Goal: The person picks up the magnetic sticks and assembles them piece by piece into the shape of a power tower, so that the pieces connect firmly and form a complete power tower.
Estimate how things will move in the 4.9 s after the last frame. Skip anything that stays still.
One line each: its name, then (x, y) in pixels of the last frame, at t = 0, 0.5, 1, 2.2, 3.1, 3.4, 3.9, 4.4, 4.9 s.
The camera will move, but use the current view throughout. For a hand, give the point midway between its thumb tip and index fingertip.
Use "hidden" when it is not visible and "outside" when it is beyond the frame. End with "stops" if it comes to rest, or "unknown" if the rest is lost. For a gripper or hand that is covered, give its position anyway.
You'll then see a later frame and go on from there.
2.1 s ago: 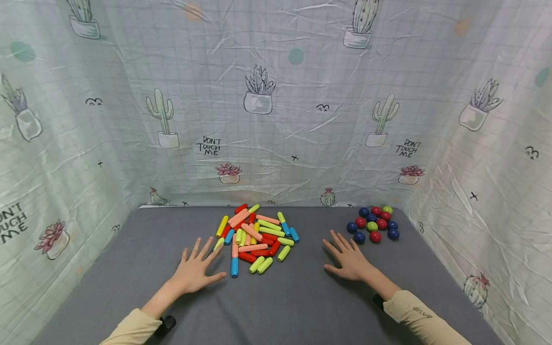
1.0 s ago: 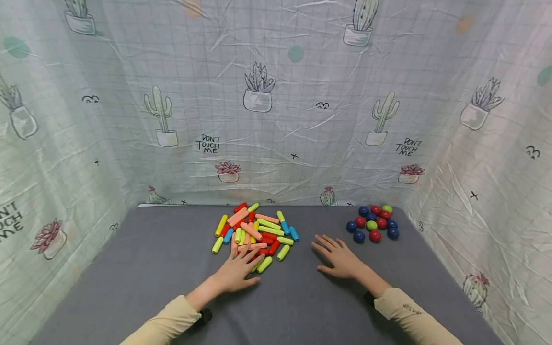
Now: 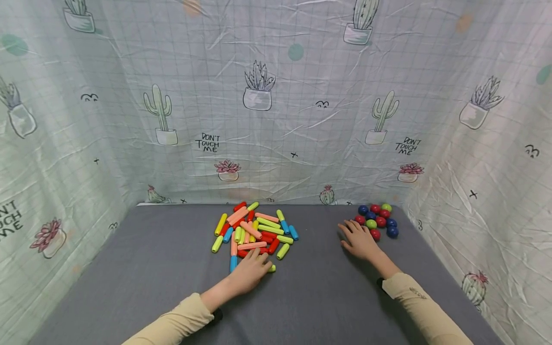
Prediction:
short lime-green magnetic stick: (271, 268) (272, 270) (272, 269) (286, 263) (281, 271) (278, 269) (287, 269) (286, 264) (288, 260)
short lime-green magnetic stick: (283, 251) (283, 251) (283, 251) (283, 251) (284, 252) (298, 255) (304, 272) (307, 274) (298, 283)
dark blue magnetic ball: (350, 226) (349, 226) (349, 227) (295, 260) (291, 274) (288, 275) (292, 278) (294, 277) (286, 278)
left hand: (265, 271) (266, 272) (266, 271) (280, 267) (277, 270) (275, 268) (287, 268) (293, 280) (286, 279)
right hand: (339, 235) (347, 228) (348, 228) (291, 264) (284, 253) (297, 257) (304, 273) (341, 241) (355, 241)

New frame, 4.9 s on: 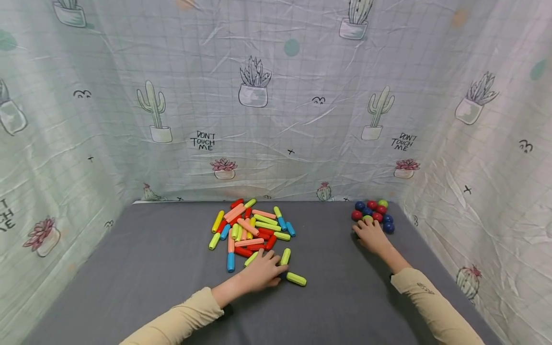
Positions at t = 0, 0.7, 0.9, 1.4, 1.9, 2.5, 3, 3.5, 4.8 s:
short lime-green magnetic stick: (296, 279) (294, 285) (295, 283) (295, 280) (295, 280) (297, 278) (298, 277) (298, 277) (293, 268)
short lime-green magnetic stick: (282, 236) (282, 236) (282, 236) (282, 235) (280, 234) (306, 243) (306, 254) (304, 258) (301, 257)
red magnetic ball: (371, 229) (371, 229) (371, 229) (371, 229) (371, 229) (371, 229) (371, 229) (371, 229) (310, 264)
right hand: (352, 236) (298, 257) (297, 256) (282, 238) (279, 235) (305, 246) (302, 257) (331, 235) (307, 268)

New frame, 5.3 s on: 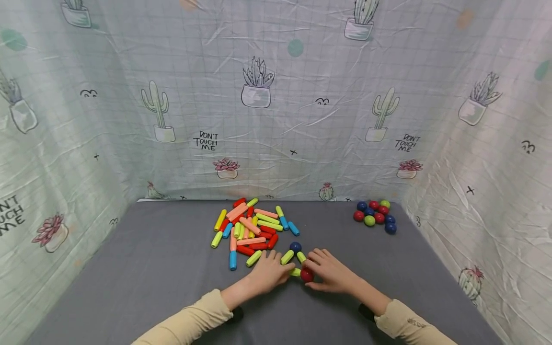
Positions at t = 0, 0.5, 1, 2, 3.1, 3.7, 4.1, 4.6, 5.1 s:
short lime-green magnetic stick: (295, 272) (293, 276) (291, 279) hidden (283, 264) stops
short lime-green magnetic stick: (302, 258) (303, 262) (305, 270) (304, 271) (305, 268) stops
dark blue magnetic ball: (295, 247) (295, 249) (303, 253) (309, 259) (309, 256) stops
red magnetic ball: (306, 274) (303, 280) (299, 286) (302, 290) (301, 285) (299, 281) stops
short blue magnetic stick: (293, 228) (293, 228) (293, 228) (293, 228) (310, 233) (312, 243) stops
short red magnetic stick: (258, 246) (258, 246) (258, 246) (258, 246) (258, 246) (258, 246) (260, 247) (263, 248) (270, 245)
left hand: (291, 273) (292, 276) (291, 277) (303, 288) (301, 286) (298, 281) (277, 254) (260, 248) (259, 243)
right hand: (302, 278) (304, 268) (301, 269) (296, 232) (305, 235) (309, 246) (309, 248) stops

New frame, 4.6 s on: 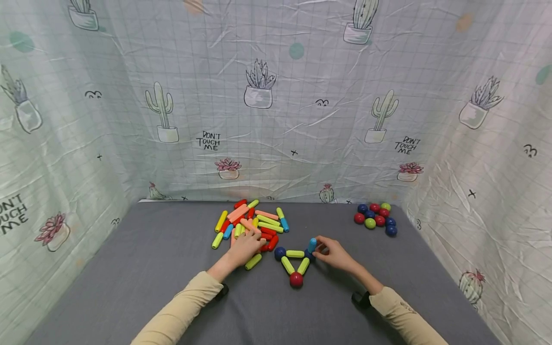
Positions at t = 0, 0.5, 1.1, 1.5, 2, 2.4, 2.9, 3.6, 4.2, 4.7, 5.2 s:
short lime-green magnetic stick: (295, 254) (295, 254) (295, 254) (295, 254) (295, 254) (295, 254) (300, 253) (305, 252) stops
short lime-green magnetic stick: (287, 265) (287, 265) (287, 265) (287, 265) (287, 265) (287, 265) (288, 260) (292, 250) stops
dark blue magnetic ball: (279, 253) (279, 253) (279, 253) (279, 253) (279, 253) (279, 253) (285, 249) (293, 244) stops
dark blue magnetic ball: (310, 254) (310, 254) (310, 254) (310, 254) (310, 254) (310, 254) (313, 256) (318, 263) stops
red magnetic ball: (296, 280) (296, 280) (296, 280) (296, 280) (296, 280) (296, 280) (296, 279) (289, 271) stops
short red magnetic stick: (263, 248) (271, 245) (281, 241) (281, 244) (281, 244) (281, 244) (284, 239) (294, 234) stops
short red magnetic stick: (245, 250) (245, 250) (245, 250) (247, 252) (249, 253) (263, 243) (296, 264) (290, 257) stops
lime-green magnetic ball: (370, 223) (370, 223) (370, 223) (370, 223) (370, 223) (370, 223) (370, 223) (370, 223) (368, 223) (350, 211) (300, 218)
left hand: (261, 248) (259, 243) (281, 241) (269, 243) (248, 254) (265, 248) (297, 264) (290, 260) stops
right hand: (310, 251) (310, 251) (309, 251) (309, 251) (310, 251) (309, 254) (311, 257) (330, 249) (368, 221) (348, 213) (299, 220)

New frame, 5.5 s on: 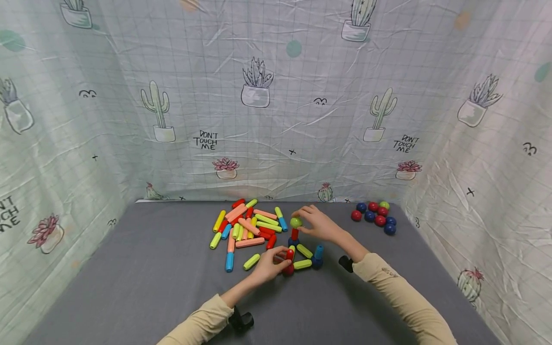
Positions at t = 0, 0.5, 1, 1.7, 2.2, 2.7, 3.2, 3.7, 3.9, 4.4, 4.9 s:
red magnetic ball: (356, 216) hidden hidden (298, 236) (292, 245) stops
dark blue magnetic ball: (390, 229) (390, 229) (390, 229) (390, 229) (390, 229) (370, 229) (349, 230) (327, 230) (322, 241) stops
left hand: (290, 258) (290, 258) (289, 258) (289, 257) (288, 256) (288, 257) (289, 258) (289, 257) (288, 257) (275, 247) (251, 238)
right hand: (294, 224) (333, 211) (353, 218) (296, 238) (299, 235) (374, 215) (381, 224) (323, 233) (318, 244) stops

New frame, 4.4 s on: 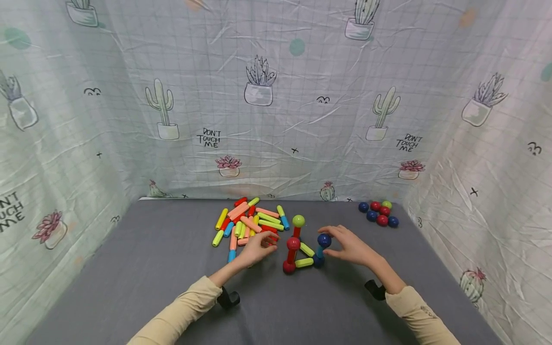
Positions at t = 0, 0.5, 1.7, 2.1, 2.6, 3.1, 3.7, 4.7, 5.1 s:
dark blue magnetic ball: (318, 261) (318, 261) (318, 261) (318, 261) (318, 261) (318, 261) (318, 261) (318, 261) (313, 272)
red magnetic ball: (289, 266) (289, 266) (289, 266) (289, 266) (289, 266) (289, 266) (289, 266) (289, 266) (288, 251)
short blue magnetic stick: (321, 252) (321, 252) (321, 252) (321, 252) (321, 252) (321, 252) (321, 252) (321, 253) (315, 263)
short red magnetic stick: (297, 232) (297, 232) (297, 232) (297, 232) (297, 232) (297, 232) hidden hidden (317, 235)
short red magnetic stick: (292, 256) (292, 256) (292, 256) (292, 256) (292, 256) (292, 256) (292, 260) (291, 260) (289, 243)
lime-green magnetic ball: (298, 220) (298, 220) (298, 220) (298, 220) (298, 220) (298, 220) (298, 220) (298, 220) (319, 223)
dark blue magnetic ball: (324, 240) (325, 241) (324, 240) (324, 240) (325, 240) (325, 240) (324, 240) (324, 241) (318, 250)
long peach magnetic stick: (234, 239) hidden hidden hidden (269, 233) (290, 236) (294, 237) (294, 237) (304, 236)
short blue magnetic stick: (232, 257) (232, 263) (249, 237) (246, 253) (233, 256) stops
left hand: (277, 245) (253, 236) (235, 238) (237, 240) (272, 228) (288, 236) (292, 236) (281, 255) (277, 240)
right hand: (320, 244) (319, 246) (321, 249) (320, 249) (320, 248) (320, 247) (307, 213) (322, 250) (322, 263)

